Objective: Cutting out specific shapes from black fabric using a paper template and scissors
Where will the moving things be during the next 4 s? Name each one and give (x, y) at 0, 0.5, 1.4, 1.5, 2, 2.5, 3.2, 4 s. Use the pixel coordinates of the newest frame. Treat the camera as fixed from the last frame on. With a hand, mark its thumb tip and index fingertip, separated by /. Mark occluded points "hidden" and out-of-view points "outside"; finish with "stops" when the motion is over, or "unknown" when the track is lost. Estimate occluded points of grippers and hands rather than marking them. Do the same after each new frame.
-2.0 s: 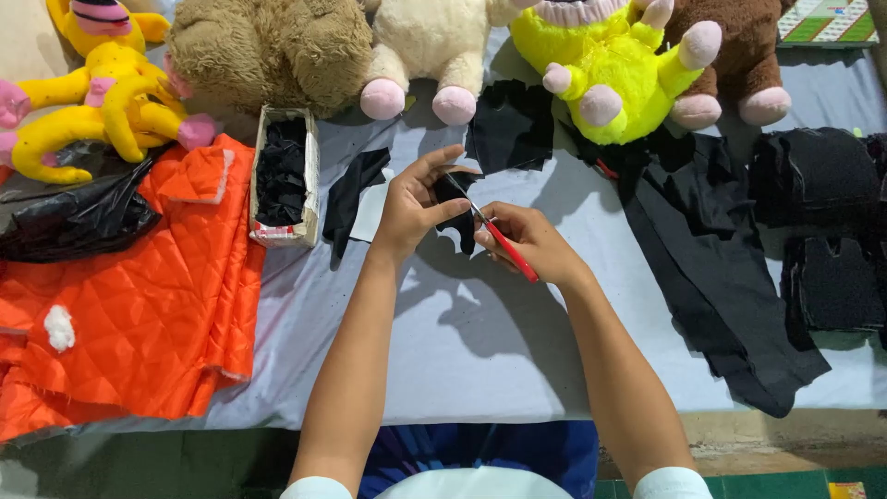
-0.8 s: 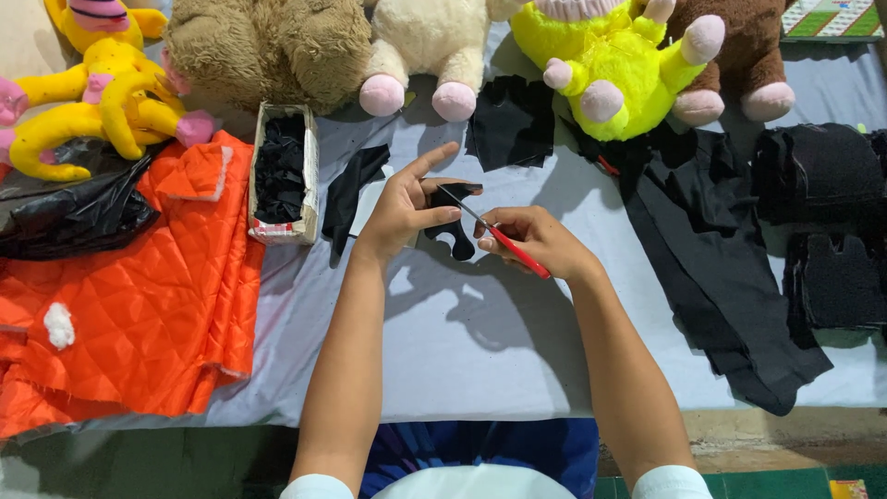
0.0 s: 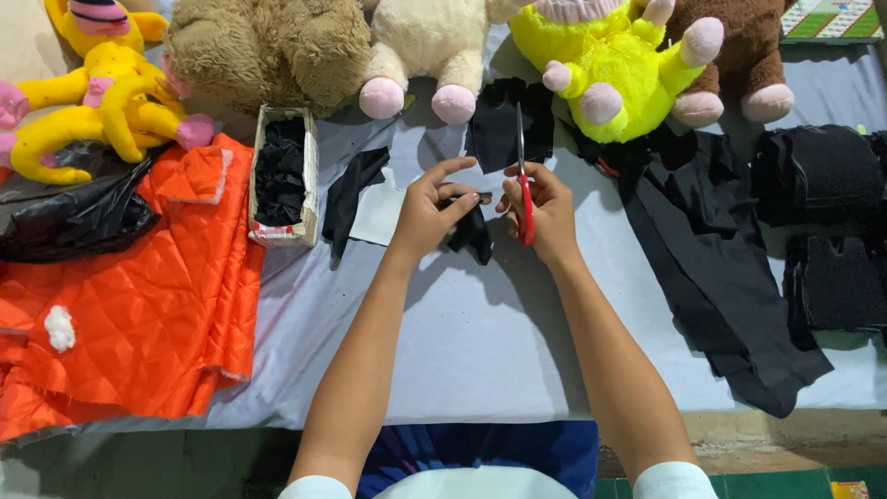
small shaped black fabric cutout: (468, 227) (477, 226) (484, 229) (482, 230) (480, 231) (477, 231) (471, 202) (476, 236)
left hand: (474, 201)/(473, 159) (355, 142)/(360, 128) (485, 201)/(481, 199) (480, 198)/(474, 190) (475, 187)/(479, 156) (466, 181)/(478, 153) (472, 190)/(464, 155) (482, 222)/(476, 157)
right hand: (504, 181)/(503, 172) (515, 171)/(512, 166) (501, 182)/(505, 167) (493, 190)/(500, 170) (486, 221)/(487, 186) (488, 211)/(496, 178) (507, 195)/(515, 169) (489, 210)/(498, 178)

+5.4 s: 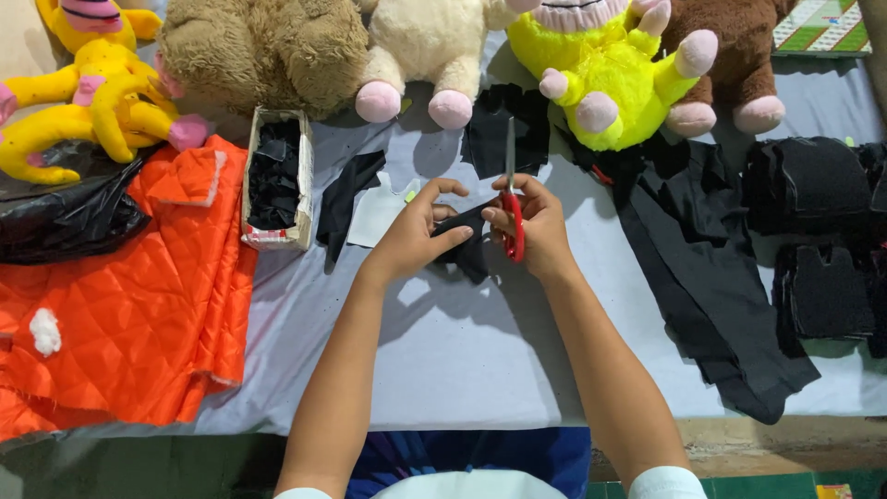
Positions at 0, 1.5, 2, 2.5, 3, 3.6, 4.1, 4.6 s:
red-handled scissors: (510, 204) (484, 234) (497, 221) (504, 191) (500, 215) (496, 229) stops
small shaped black fabric cutout: (464, 241) (413, 178) (432, 196) (434, 199) (437, 198) stops
left hand: (464, 232)/(460, 192) (432, 167)/(424, 173) (428, 166)/(437, 186) (454, 183)/(427, 204) (441, 171)/(431, 195) (445, 171)/(419, 191) (450, 183)/(421, 194) (452, 184)/(424, 194)
right hand: (483, 212)/(494, 187) (477, 218)/(449, 221) (475, 223)/(479, 191) (489, 188)/(483, 180) (491, 215)/(479, 203) (483, 230)/(465, 225) stops

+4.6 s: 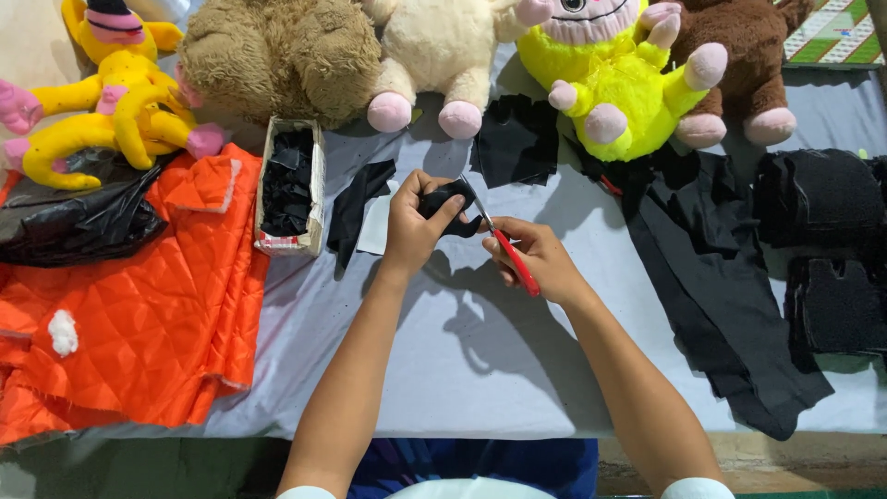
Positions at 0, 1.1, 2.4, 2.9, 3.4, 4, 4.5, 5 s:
red-handled scissors: (502, 240) (505, 243) (537, 209) (527, 207) (524, 210) (491, 256) (488, 246) (485, 243)
small shaped black fabric cutout: (450, 209) (440, 212) (463, 212) (468, 218) (463, 210) (414, 181) (426, 185) (426, 188)
left hand: (461, 193)/(432, 203) (456, 197)/(425, 200) (425, 177)/(455, 169) (444, 183)/(452, 163) (453, 190)/(460, 170) (428, 185)/(398, 141) (445, 197)/(414, 142) (450, 200)/(417, 144)
right hand: (486, 243)/(476, 231) (491, 251)/(482, 238) (515, 211)/(515, 193) (502, 206)/(507, 188) (501, 208)/(500, 194) (475, 245)/(461, 264) (470, 250)/(463, 250) (465, 245)/(460, 246)

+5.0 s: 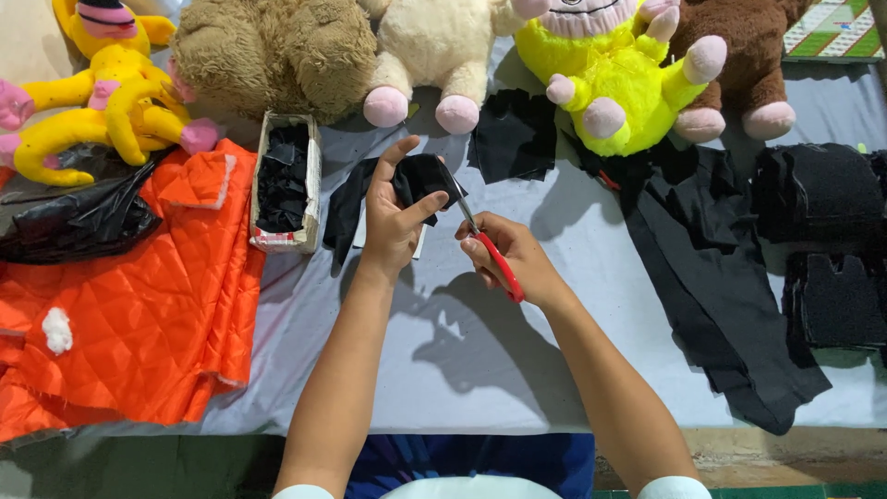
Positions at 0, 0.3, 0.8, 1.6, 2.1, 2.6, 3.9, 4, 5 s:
red-handled scissors: (482, 238) (481, 238) (482, 238) (482, 238) (512, 219) (524, 204) (483, 241) stops
small shaped black fabric cutout: (423, 183) (422, 183) (422, 183) (418, 182) (423, 183) (472, 210) (426, 186) (427, 186) (437, 186)
left hand: (447, 195)/(413, 139) (446, 194)/(412, 138) (447, 193)/(411, 139) (445, 194)/(408, 136) (448, 195)/(412, 139) (490, 219)/(479, 169) (444, 195)/(422, 144) (446, 195)/(424, 144) (459, 199)/(432, 148)
right hand: (462, 241)/(458, 242) (463, 242)/(458, 243) (463, 243)/(459, 244) (461, 247)/(459, 245) (492, 210)/(490, 216) (492, 216)/(506, 191) (464, 245)/(462, 254) (463, 244)/(460, 252) (463, 238)/(462, 241)

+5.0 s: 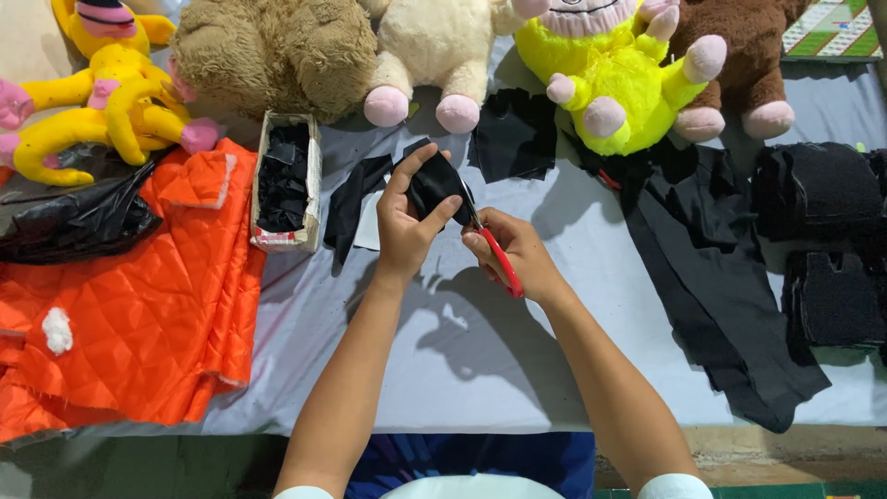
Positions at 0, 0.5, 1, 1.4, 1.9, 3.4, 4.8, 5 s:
red-handled scissors: (486, 236) (486, 234) (487, 234) (487, 234) (515, 212) (562, 201) (532, 209) (508, 239)
small shaped black fabric cutout: (438, 186) (433, 182) (432, 183) (427, 184) (454, 199) (535, 250) (480, 239) (453, 210)
left hand: (461, 198)/(433, 148) (457, 195)/(427, 144) (454, 197)/(428, 142) (451, 198)/(427, 144) (474, 211)/(455, 158) (446, 205)/(452, 207) (489, 231)/(488, 222) (449, 188)/(449, 196)
right hand: (464, 237)/(463, 240) (464, 236)/(464, 239) (464, 240)/(464, 242) (466, 241)/(466, 245) (479, 218)/(490, 203) (542, 215)/(546, 193) (510, 225)/(521, 194) (502, 236)/(509, 206)

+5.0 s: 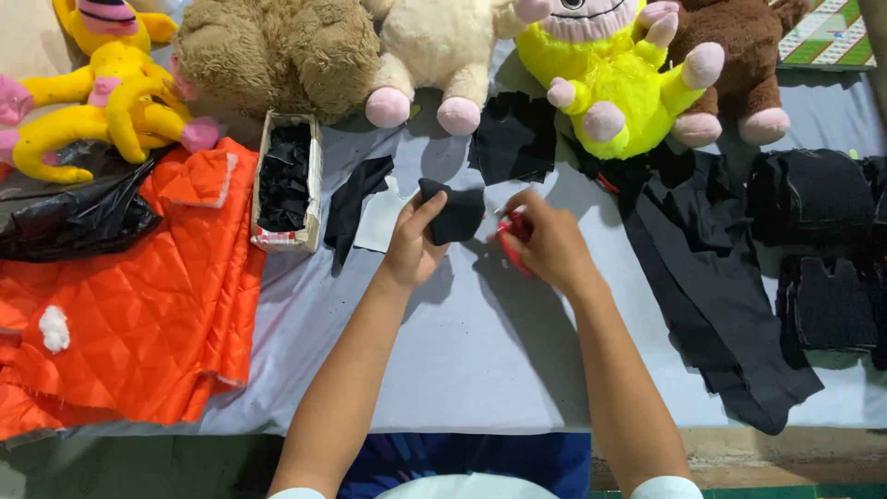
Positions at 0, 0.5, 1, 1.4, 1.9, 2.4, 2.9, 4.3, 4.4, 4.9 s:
red-handled scissors: (507, 241) (490, 240) (491, 253) (491, 253) (491, 253) (480, 250) (614, 251) stops
small shaped black fabric cutout: (453, 212) (453, 204) (459, 207) (491, 214) (497, 127) (505, 142) stops
long black fabric scrap: (352, 202) (352, 202) (352, 202) (352, 202) (352, 202) (371, 184) (425, 196) (489, 236) (493, 243) (503, 252)
left hand: (450, 191)/(450, 198) (445, 195)/(458, 167) (445, 189)/(463, 169) (435, 183)/(448, 165) (372, 169)/(384, 157) (390, 192)/(375, 172) (399, 175)/(398, 165) (464, 209)/(475, 179) (475, 217)/(484, 180) (471, 247)/(473, 179)
right hand: (501, 239)/(508, 209) (483, 256)/(468, 242) (480, 217)/(482, 199) (525, 196)/(519, 183) (529, 110)/(531, 88) (479, 256)/(478, 233) (501, 220)/(504, 208) (536, 205)/(531, 195) (509, 213)/(496, 208) (505, 243)/(509, 223)

